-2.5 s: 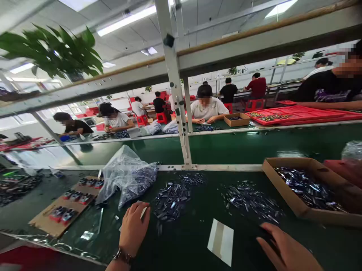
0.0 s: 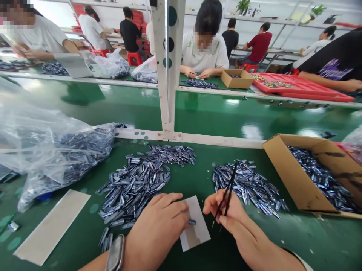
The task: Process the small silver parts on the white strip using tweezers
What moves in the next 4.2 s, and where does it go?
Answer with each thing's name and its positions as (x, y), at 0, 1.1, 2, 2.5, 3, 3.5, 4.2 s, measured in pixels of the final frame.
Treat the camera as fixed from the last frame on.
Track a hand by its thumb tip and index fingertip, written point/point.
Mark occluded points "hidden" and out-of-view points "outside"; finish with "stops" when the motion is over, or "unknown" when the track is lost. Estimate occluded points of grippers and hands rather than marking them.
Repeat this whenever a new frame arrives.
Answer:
black tweezers: (226, 195) (210, 211) (213, 206) (213, 201) (213, 204) (219, 203) (227, 196)
left hand: (184, 223)/(190, 222) (183, 223)/(186, 230) (184, 228)/(186, 238) (184, 224)/(185, 238) (182, 230)/(191, 235) (184, 226)/(193, 229) (170, 198)/(171, 206)
right hand: (220, 211)/(212, 208) (204, 219)/(206, 208) (203, 214)/(209, 211) (201, 209)/(207, 205) (201, 212)/(205, 208) (206, 211)/(209, 209) (215, 209)/(217, 201)

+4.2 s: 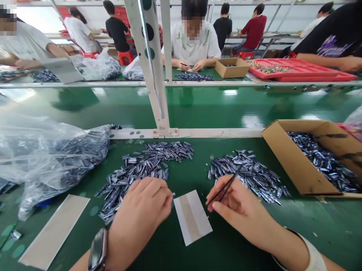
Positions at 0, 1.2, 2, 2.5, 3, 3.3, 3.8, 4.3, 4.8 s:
black tweezers: (225, 187) (212, 204) (212, 205) (215, 195) (216, 195) (216, 195) (222, 194) (257, 173) (219, 212)
small silver-blue part: (173, 194) (197, 222) (198, 222) (198, 223) (198, 222) (200, 220) (199, 218) hidden hidden
left hand: (168, 195)/(169, 202) (184, 224)/(189, 235) (184, 225)/(189, 235) (184, 224)/(188, 235) (185, 223)/(189, 234) (186, 225)/(197, 230) (187, 216)/(193, 222) (163, 176)/(167, 175) (191, 208)/(198, 217)
right hand: (213, 202)/(215, 194) (205, 217)/(208, 210) (205, 216)/(209, 209) (204, 204)/(210, 200) (204, 204)/(210, 200) (205, 207)/(208, 202) (211, 198)/(215, 197) (239, 175)/(243, 171) (212, 234)/(208, 224)

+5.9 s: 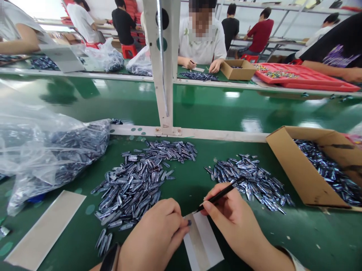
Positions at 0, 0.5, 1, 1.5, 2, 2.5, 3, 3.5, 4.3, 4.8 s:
black tweezers: (220, 195) (220, 193) (220, 193) (219, 194) (218, 197) (217, 199) (217, 199) (220, 200) (246, 188) (218, 195)
small silver-blue part: hidden hidden hidden hidden hidden hidden hidden hidden (171, 174) (191, 218)
left hand: (182, 226)/(184, 237) (179, 229)/(182, 232) (183, 226)/(184, 239) (183, 225)/(184, 238) (181, 226)/(185, 239) (181, 224)/(185, 239) (181, 225)/(184, 239) (180, 227)/(185, 237) (170, 181)/(172, 185) (185, 220)/(187, 228)
right hand: (205, 202)/(209, 200) (203, 202)/(210, 200) (203, 202)/(210, 199) (202, 202)/(208, 198) (204, 202)/(213, 198) (201, 207)/(211, 201) (202, 209)/(209, 203) (206, 210)/(213, 203) (224, 193)/(235, 188) (205, 204)/(209, 199)

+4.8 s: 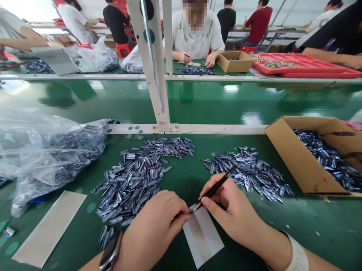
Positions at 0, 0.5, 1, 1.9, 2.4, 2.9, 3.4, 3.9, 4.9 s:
black tweezers: (215, 188) (214, 187) (213, 187) (213, 194) (213, 195) (213, 195) (214, 195) (253, 171) (219, 188)
short white sheet with beige strip: (202, 236) (202, 236) (202, 236) (202, 236) (202, 236) (202, 236) (202, 236) (200, 231) (199, 227)
small silver-blue part: (189, 212) (190, 219) (191, 221) (190, 219) (190, 219) (192, 219) (193, 218) hidden hidden
left hand: (183, 214)/(186, 221) (182, 221)/(186, 230) (182, 221)/(187, 230) (184, 222)/(183, 229) (185, 223)/(184, 231) (180, 225)/(185, 233) (180, 225)/(186, 231) (202, 246)/(192, 239) (181, 202)/(188, 203)
right hand: (203, 197)/(206, 192) (202, 195)/(205, 192) (200, 196)/(205, 191) (200, 202)/(206, 197) (200, 203)/(206, 197) (200, 205)/(204, 199) (201, 206)/(205, 201) (231, 170)/(241, 167) (207, 195)/(210, 189)

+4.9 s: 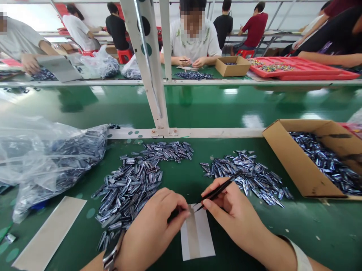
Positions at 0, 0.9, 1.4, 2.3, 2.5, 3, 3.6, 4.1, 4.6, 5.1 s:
black tweezers: (217, 192) (215, 188) (218, 185) (213, 195) (212, 196) (214, 199) (299, 168) (304, 168) (295, 168) (294, 169)
left hand: (179, 206)/(186, 207) (178, 216)/(183, 227) (178, 215)/(184, 227) (180, 217)/(185, 227) (178, 218)/(184, 228) (176, 225)/(184, 230) (191, 206)/(197, 211) (207, 169)/(208, 173) (206, 168)/(206, 172) (205, 164)/(208, 168)
right hand: (205, 199)/(208, 194) (203, 195)/(207, 192) (204, 189)/(213, 188) (200, 202)/(203, 199) (200, 204)/(203, 202) (203, 206)/(204, 202) (263, 168)/(270, 164) (272, 170)/(278, 163) (269, 171)/(274, 165) (269, 171)/(273, 165)

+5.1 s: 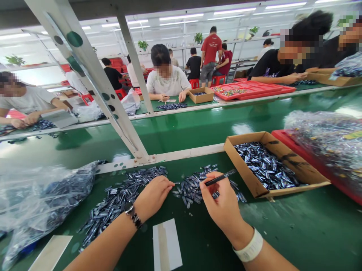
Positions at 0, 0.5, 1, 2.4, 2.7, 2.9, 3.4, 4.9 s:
black tweezers: (217, 179) (216, 179) (217, 179) hidden hidden hidden hidden (172, 207)
small silver-blue part: hidden (175, 182) (182, 183) hidden hidden hidden (151, 243) (158, 234)
left hand: (169, 185)/(175, 187) (171, 182)/(174, 185) (183, 186)/(183, 185) unknown

